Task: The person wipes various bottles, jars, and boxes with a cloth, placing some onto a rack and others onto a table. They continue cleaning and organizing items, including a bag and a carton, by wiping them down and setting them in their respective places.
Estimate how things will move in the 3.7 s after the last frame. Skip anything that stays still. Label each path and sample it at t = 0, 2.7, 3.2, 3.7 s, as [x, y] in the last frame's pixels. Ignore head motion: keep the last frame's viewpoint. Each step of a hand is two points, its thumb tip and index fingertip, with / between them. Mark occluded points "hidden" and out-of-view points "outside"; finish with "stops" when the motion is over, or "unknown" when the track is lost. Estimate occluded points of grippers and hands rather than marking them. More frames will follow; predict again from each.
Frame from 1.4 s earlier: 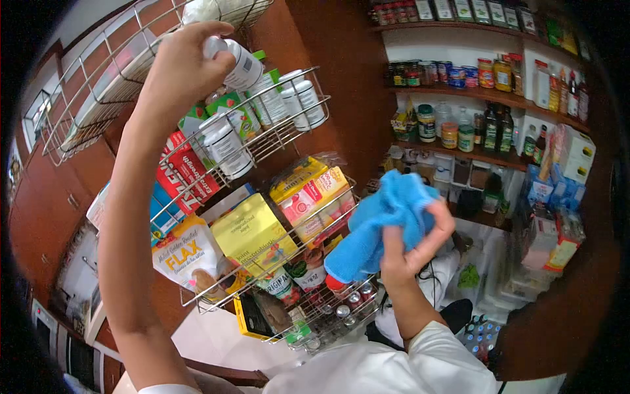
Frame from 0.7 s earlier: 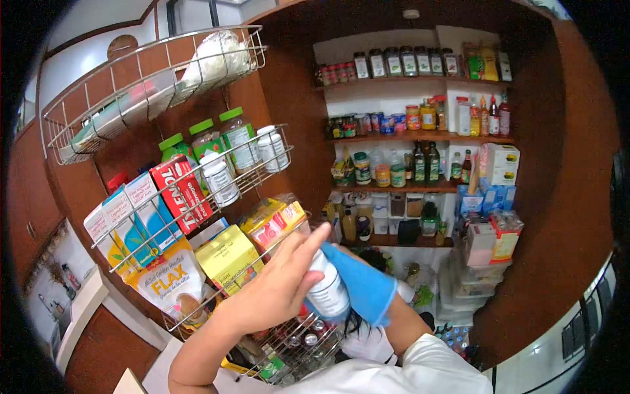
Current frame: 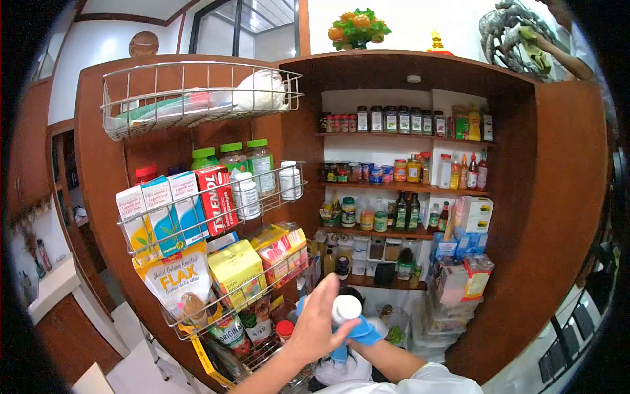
blue cleaning cloth: [360, 332] [312, 229] [256, 274] [244, 326]
white supplement bottle: [345, 311] hidden [166, 239] [247, 355]
left hand: [357, 319]/[337, 277] [279, 195]/[264, 165] [207, 263]/[178, 232] [270, 357]/[257, 338]
right hand: [320, 309]/[316, 298] [289, 187]/[284, 177] [230, 239]/[248, 209] [246, 336]/[250, 328]

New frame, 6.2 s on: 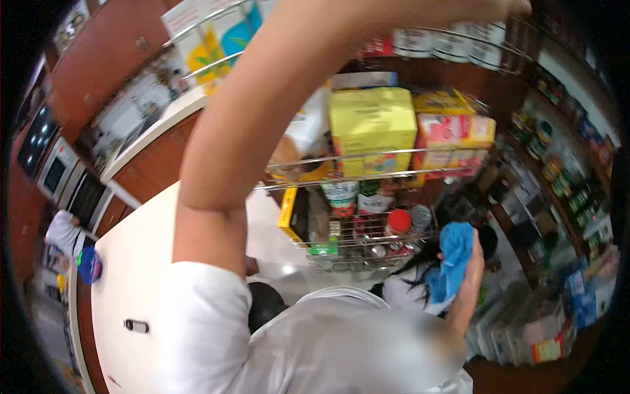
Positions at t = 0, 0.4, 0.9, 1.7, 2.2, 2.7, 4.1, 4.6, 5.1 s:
blue cleaning cloth: [452, 258] [450, 250] [429, 245] [163, 177] [153, 257] [91, 272] [180, 255] [278, 231] [387, 268]
white supplement bottle: [451, 42] [449, 27] stops
yellow and white flax bag: [300, 138] [300, 138] [249, 131] [116, 188] [106, 275] [84, 255] [123, 260] [122, 273] [122, 273]
blue hot chocolate box: [364, 80] [364, 80] [364, 80] [364, 80] [364, 80] [364, 80] [364, 80] [364, 80] [321, 110]
right hand: [477, 225]/[457, 227] [468, 218]/[453, 221] [442, 216]/[425, 212] [179, 191]/[155, 177] [121, 227]/[112, 222] [105, 294]/[93, 281] [161, 204]/[157, 209] [271, 185]/[270, 191] [406, 227]/[391, 226]

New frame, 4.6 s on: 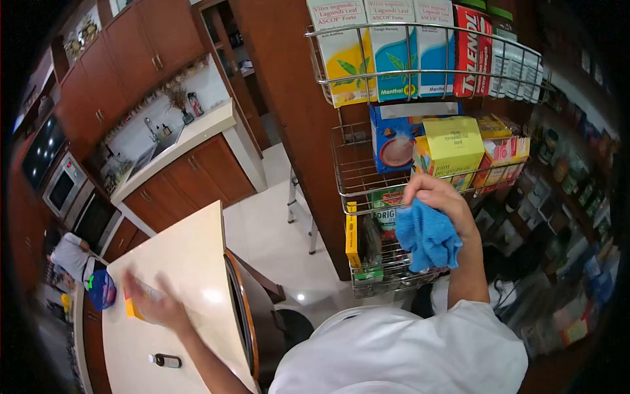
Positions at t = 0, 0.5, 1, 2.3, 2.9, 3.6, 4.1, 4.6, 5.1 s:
blue cleaning cloth: [426, 236] [490, 257] [493, 248] [200, 280] [198, 209] [234, 239] [264, 284] [239, 330] [250, 332]
blue hot chocolate box: [404, 136] [401, 133] [390, 132] [265, 268] [188, 283] [180, 274] [190, 301] [211, 321] [184, 308]
left hand: [155, 274]/[127, 268] [396, 145]/[379, 107] [382, 133]/[368, 91] [265, 317]/[218, 303] [175, 317]/[155, 309] [152, 312]/[142, 307] [192, 325]/[163, 327] [216, 347]/[188, 343] [192, 327]/[176, 328]
right hand: [422, 194]/[410, 202] [502, 222]/[486, 225] [505, 207]/[494, 216] [213, 331]/[184, 299] [205, 209]/[186, 185] [205, 210]/[195, 203] [246, 263]/[235, 246] [233, 326]/[211, 315] [240, 328]/[214, 311]

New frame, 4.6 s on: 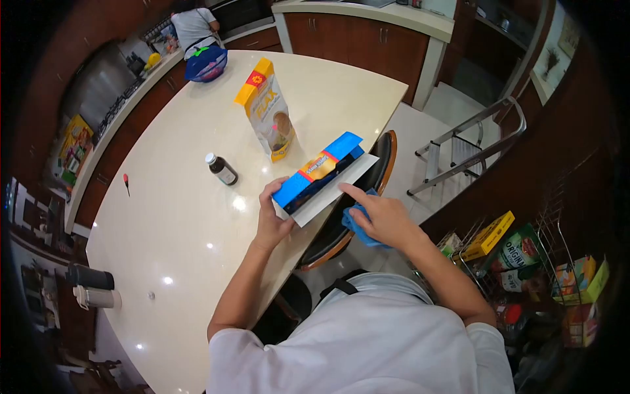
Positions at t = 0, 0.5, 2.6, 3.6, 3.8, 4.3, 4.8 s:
blue cleaning cloth: [358, 223] [373, 239] hidden [404, 263] [428, 239] [298, 248] [280, 243]
blue hot chocolate box: [323, 179] [298, 140] [282, 136] stops
yellow probiotic box: [593, 282] [593, 282] hidden [265, 224] [236, 220] [237, 243] [244, 244]
left hand: [302, 208]/[280, 182] [293, 165]/[272, 152] unknown
right hand: [354, 212]/[345, 182] [366, 224]/[361, 185] unknown

